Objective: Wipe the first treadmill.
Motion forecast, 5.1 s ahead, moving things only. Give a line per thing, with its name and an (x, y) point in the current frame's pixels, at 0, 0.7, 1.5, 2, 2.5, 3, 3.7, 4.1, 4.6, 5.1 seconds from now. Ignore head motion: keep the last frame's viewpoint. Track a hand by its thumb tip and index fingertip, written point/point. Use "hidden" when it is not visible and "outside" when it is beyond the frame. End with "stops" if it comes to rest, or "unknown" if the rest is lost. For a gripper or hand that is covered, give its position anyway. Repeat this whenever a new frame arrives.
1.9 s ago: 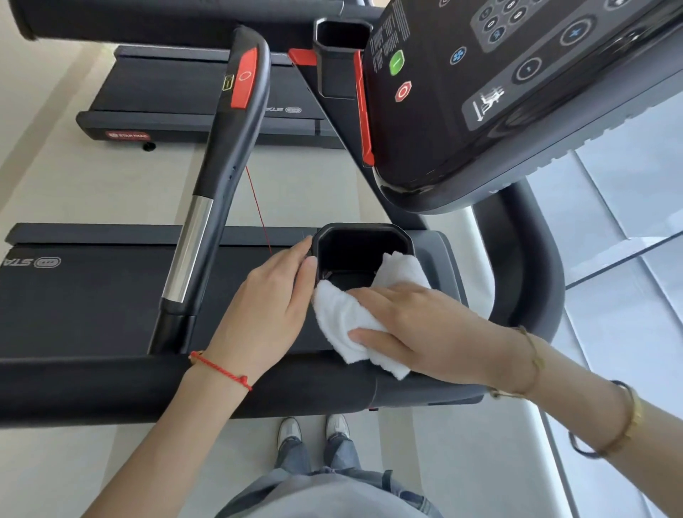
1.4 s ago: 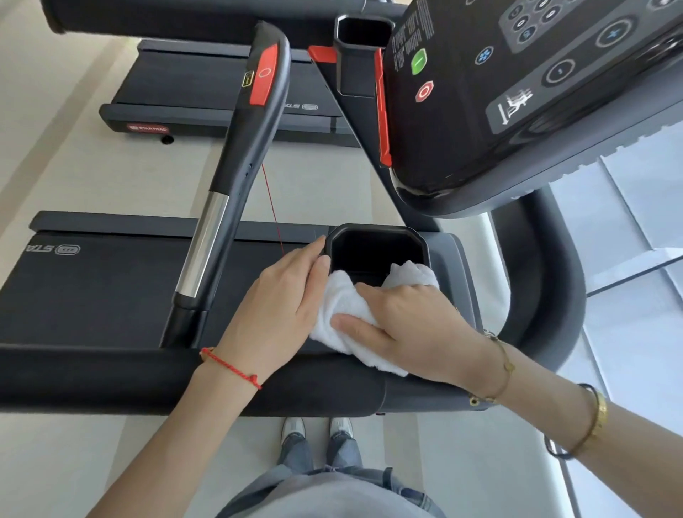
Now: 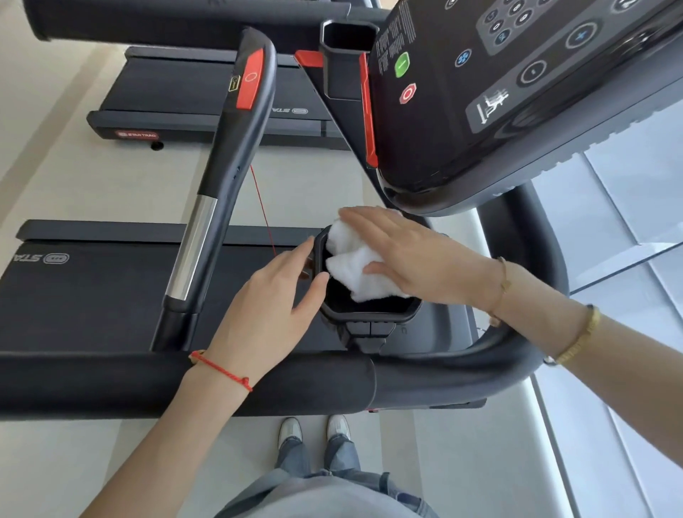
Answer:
white cleaning cloth: (363, 260) (345, 258) (402, 271) (394, 258) (364, 245) (375, 253) (395, 266) (393, 306) (352, 308) (331, 293)
left hand: (324, 274)/(315, 233) (318, 289)/(311, 260) (331, 263)/(318, 223) (330, 262)/(318, 221) (328, 262)/(321, 227) (328, 262)/(323, 227) (327, 264)/(322, 227) (320, 264)/(317, 229) (292, 274)/(303, 249) (284, 269)/(296, 246)
right hand: (362, 262)/(348, 204) (344, 259)/(313, 227) (400, 274)/(418, 239) (387, 248)/(398, 221) (364, 244)/(358, 204) (377, 257)/(367, 207) (393, 267)/(399, 248) (405, 330)/(397, 266) (327, 328)/(338, 292) (311, 289)/(335, 281)

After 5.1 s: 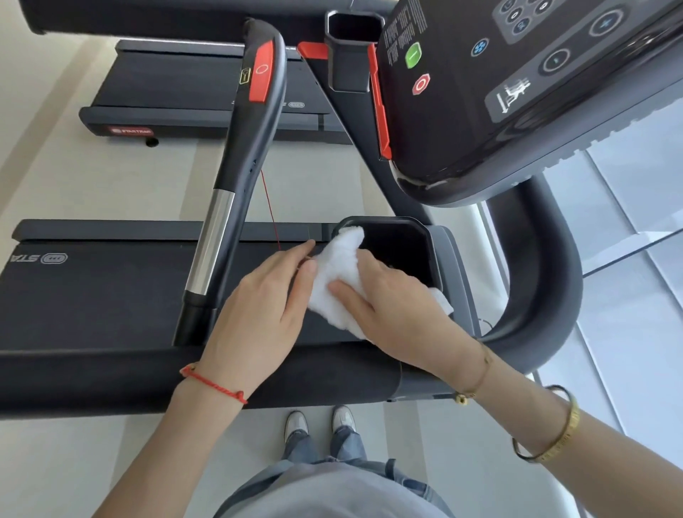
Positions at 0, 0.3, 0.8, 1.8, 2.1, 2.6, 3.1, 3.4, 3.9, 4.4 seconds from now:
white cleaning cloth: (350, 285) (385, 303) (399, 289) (404, 254) (408, 261) (385, 249) (416, 300) (356, 359) (210, 386) (146, 392)
left hand: (306, 262)/(315, 240) (338, 272)/(334, 234) (349, 270)/(337, 218) (348, 268)/(335, 217) (348, 268)/(334, 216) (349, 269)/(335, 219) (340, 292)/(334, 248) (274, 318)/(278, 273) (99, 365)/(120, 336) (28, 374)/(57, 349)
right hand: (332, 281)/(353, 273) (374, 324)/(375, 286) (403, 308)/(403, 250) (404, 257)/(403, 208) (409, 269)/(399, 220) (384, 262)/(367, 208) (437, 296)/(403, 268) (342, 391)/(316, 338) (163, 412)/(187, 346) (90, 417)/(127, 350)

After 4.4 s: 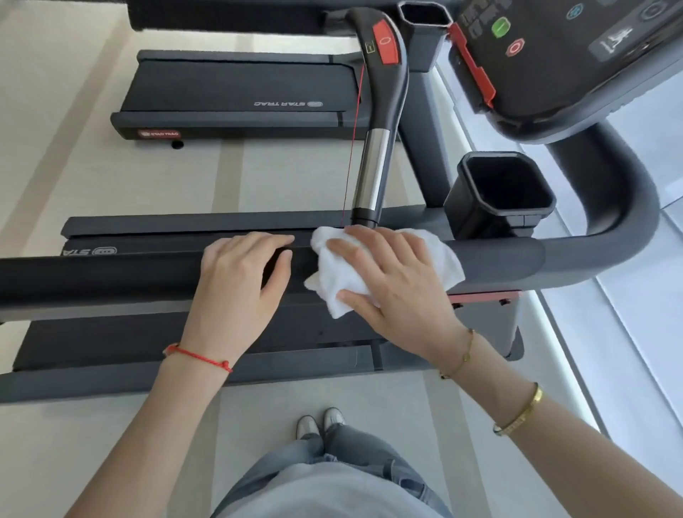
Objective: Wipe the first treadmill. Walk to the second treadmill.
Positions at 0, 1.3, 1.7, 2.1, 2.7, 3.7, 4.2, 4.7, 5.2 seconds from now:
white cleaning cloth: (368, 268) outside outside outside outside outside outside outside outside
left hand: (284, 256)/(288, 245) outside outside outside outside outside outside outside outside
right hand: (338, 282)/(340, 244) outside outside outside outside outside outside outside outside

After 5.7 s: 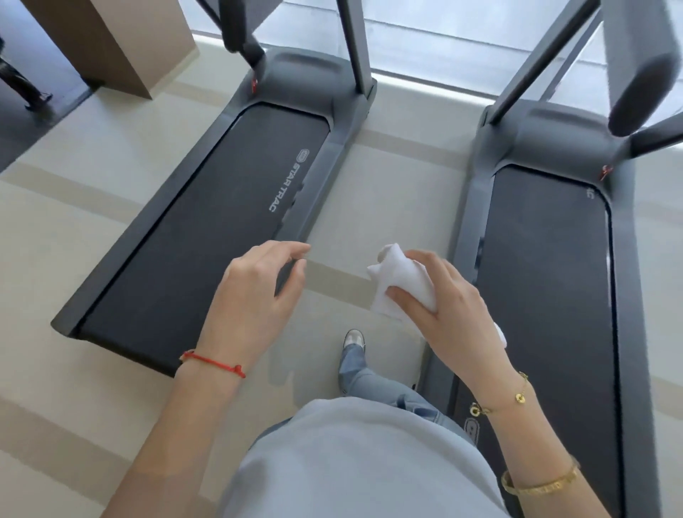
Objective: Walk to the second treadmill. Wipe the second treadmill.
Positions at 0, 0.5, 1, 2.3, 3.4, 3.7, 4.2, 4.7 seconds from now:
white cleaning cloth: (409, 286) (502, 135) (624, 25) (655, 22) (665, 46) (674, 57) (673, 67) (650, 34)
left hand: (297, 262)/(307, 250) (424, 104)/(429, 100) (565, 17)/(574, 18) outside (656, 3)/(665, 11) (658, 12)/(665, 22) (654, 17)/(662, 25) outside
right hand: (393, 289)/(404, 259) (495, 126)/(500, 117) (625, 12)/(641, 6) (644, 10)/(672, 19) outside/(676, 56) outside/(681, 67) outside/(674, 73) (651, 10)/(675, 38)

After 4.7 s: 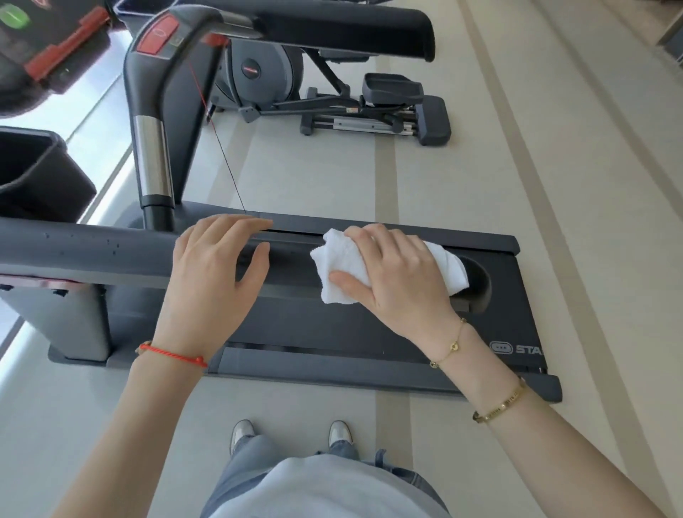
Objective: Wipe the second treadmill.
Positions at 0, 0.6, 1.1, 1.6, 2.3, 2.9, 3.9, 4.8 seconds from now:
white cleaning cloth: (368, 267) (121, 245) (60, 238) (47, 236) (100, 244) (86, 236) (128, 245) (448, 258)
left hand: (258, 248)/(265, 227) outside outside outside outside outside (19, 233)/(36, 219) (329, 254)/(334, 245)
right hand: (335, 264)/(357, 236) (69, 250)/(126, 216) outside/(62, 208) outside/(56, 208) (49, 244)/(107, 216) (32, 227)/(94, 211) (87, 236)/(139, 217) (444, 244)/(449, 262)

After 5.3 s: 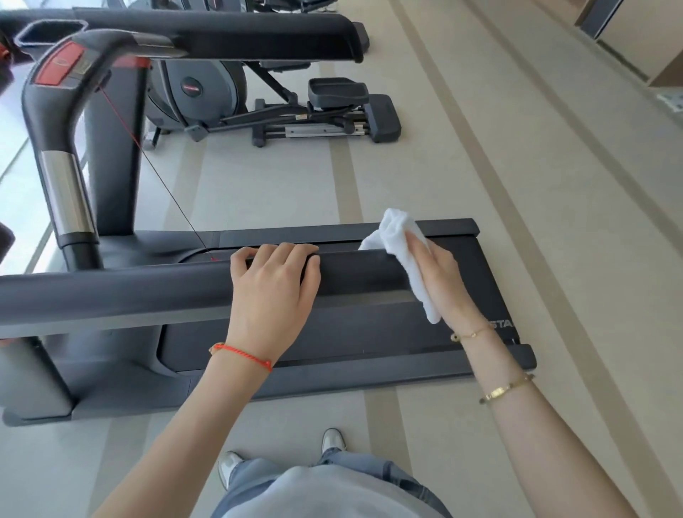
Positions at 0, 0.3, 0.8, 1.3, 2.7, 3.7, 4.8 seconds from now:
white cleaning cloth: (406, 251) (407, 259) (381, 263) (372, 259) (124, 281) outside outside
left hand: (308, 255)/(309, 256) (307, 253)/(310, 257) (305, 252)/(309, 257) (305, 254)/(309, 257) (8, 278)/(39, 270) outside outside
right hand: (397, 233)/(386, 255) (404, 254)/(400, 258) (375, 264)/(379, 244) (365, 259)/(373, 249) (76, 281)/(125, 248) outside outside

